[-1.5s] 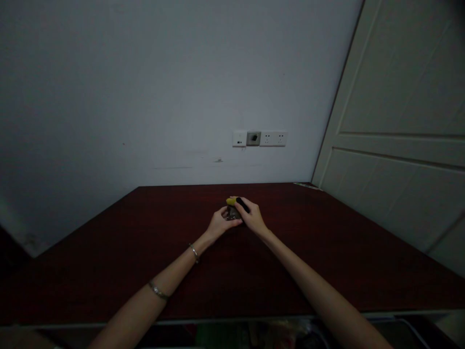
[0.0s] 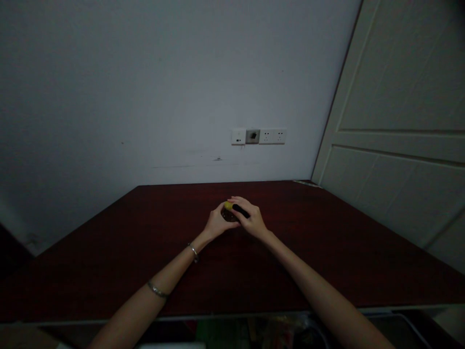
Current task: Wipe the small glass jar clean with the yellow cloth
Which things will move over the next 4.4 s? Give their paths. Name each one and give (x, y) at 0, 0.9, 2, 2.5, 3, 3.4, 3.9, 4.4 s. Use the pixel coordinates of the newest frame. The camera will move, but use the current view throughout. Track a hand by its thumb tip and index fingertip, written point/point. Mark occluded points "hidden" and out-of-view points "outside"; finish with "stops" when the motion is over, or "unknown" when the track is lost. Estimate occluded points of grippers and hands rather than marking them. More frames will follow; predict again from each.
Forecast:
left hand: (240, 223)/(232, 203) (240, 223)/(233, 203) (236, 215)/(233, 204) (238, 220)/(232, 205) (240, 222)/(234, 204) (243, 228)/(237, 204) (242, 226)/(237, 205) (238, 214)/(235, 203)
right hand: (234, 210)/(229, 202) (244, 202)/(238, 197) (238, 211)/(233, 201) (235, 217)/(228, 209) (237, 216)/(229, 207) (240, 206)/(235, 200) (239, 209)/(233, 202) (244, 201)/(239, 191)

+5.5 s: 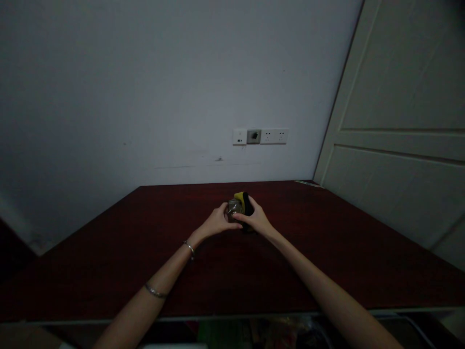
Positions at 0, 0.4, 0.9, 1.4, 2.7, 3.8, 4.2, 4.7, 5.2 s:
right hand: (235, 216)/(238, 196) (234, 218)/(238, 193) (241, 207)/(236, 199) (241, 209)/(234, 200) (240, 212)/(234, 202) (243, 204)/(239, 197) (243, 206)/(238, 200) (244, 205)/(240, 198) (246, 202)/(243, 196)

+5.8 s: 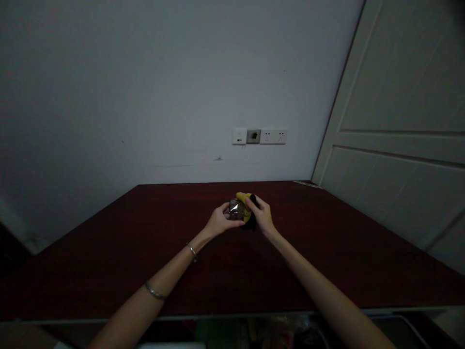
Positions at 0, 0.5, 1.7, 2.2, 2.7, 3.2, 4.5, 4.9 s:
yellow and black cloth: (246, 207) (237, 210) (242, 204) (242, 204) (242, 205) (249, 205) (242, 203) (245, 203)
left hand: (244, 223)/(239, 205) (239, 222)/(234, 207) (243, 224)/(239, 210) (243, 221)/(238, 212) (237, 212)/(238, 217) (241, 222)/(239, 208) (244, 227)/(238, 203) (244, 229)/(238, 202)
right hand: (247, 199)/(242, 194) (238, 216)/(230, 208) (242, 207)/(237, 200) (242, 206)/(237, 199) (235, 227)/(238, 193) (237, 210)/(242, 193) (240, 205)/(236, 198) (243, 201)/(238, 196)

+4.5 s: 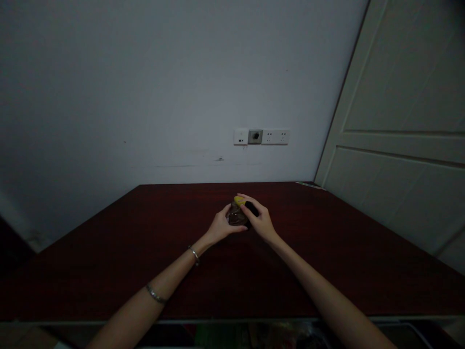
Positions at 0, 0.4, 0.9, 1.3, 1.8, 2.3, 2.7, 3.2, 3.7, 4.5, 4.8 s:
yellow and black cloth: (244, 205) (247, 205) (244, 205) (245, 204) (248, 207) (245, 205) (240, 212) (243, 207) (238, 212) (248, 206) (247, 206)
left hand: (246, 229)/(239, 204) (246, 231)/(240, 204) (247, 228)/(241, 204) (247, 228)/(241, 207) (247, 225)/(242, 208) (246, 226)/(240, 204) (244, 227)/(241, 208) (247, 233)/(241, 208) (242, 223)/(240, 220) (247, 224)/(243, 214) (246, 222)/(242, 212)
right hand: (243, 207)/(238, 200) (245, 202)/(240, 198) (243, 208)/(238, 202) (244, 206)/(239, 199) (248, 201)/(245, 197) (244, 208)/(239, 201) (240, 218)/(233, 212) (241, 207)/(236, 203) (239, 221)/(230, 216) (247, 204)/(243, 200) (245, 209)/(241, 204)

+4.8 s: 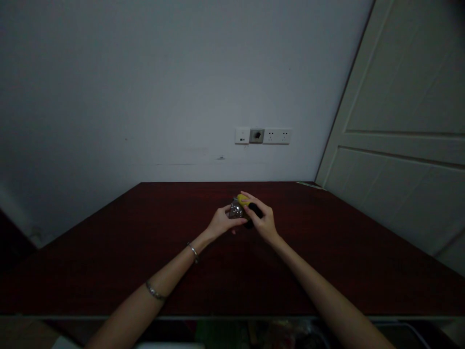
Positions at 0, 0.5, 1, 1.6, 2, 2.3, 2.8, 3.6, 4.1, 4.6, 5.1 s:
yellow and black cloth: (248, 205) (247, 204) (245, 207) (250, 209) (248, 209) (246, 205) (245, 204) (241, 210) (241, 211) (246, 204) (247, 203)
left hand: (246, 221)/(242, 211) (246, 217)/(242, 218) (243, 215)/(241, 221) (244, 223)/(239, 199) (244, 223)/(238, 201) (244, 223)/(238, 201) (245, 223)/(236, 201) (244, 226)/(240, 201) stops
right hand: (246, 207)/(241, 202) (247, 206)/(242, 195) (235, 225)/(241, 194) (240, 209)/(245, 196) (244, 206)/(243, 194) (244, 207)/(240, 199) (244, 208)/(238, 200) (240, 216)/(233, 209) (240, 217)/(233, 211) (244, 209)/(238, 203) (246, 205)/(240, 199)

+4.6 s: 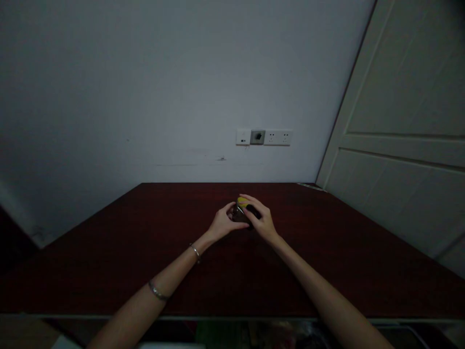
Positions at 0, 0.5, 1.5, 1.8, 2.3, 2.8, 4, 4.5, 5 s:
left hand: (246, 226)/(239, 203) (247, 225)/(240, 204) (245, 218)/(242, 206) (243, 214)/(242, 210) (244, 218)/(241, 207) (241, 220)/(238, 206) (237, 211)/(240, 217) (247, 226)/(244, 206) (245, 224)/(234, 200)
right hand: (245, 210)/(240, 204) (247, 206)/(241, 200) (246, 211)/(240, 206) (249, 208)/(244, 202) (249, 203)/(244, 197) (240, 215)/(233, 208) (240, 214)/(247, 193) (239, 207)/(243, 199) (238, 214)/(237, 201)

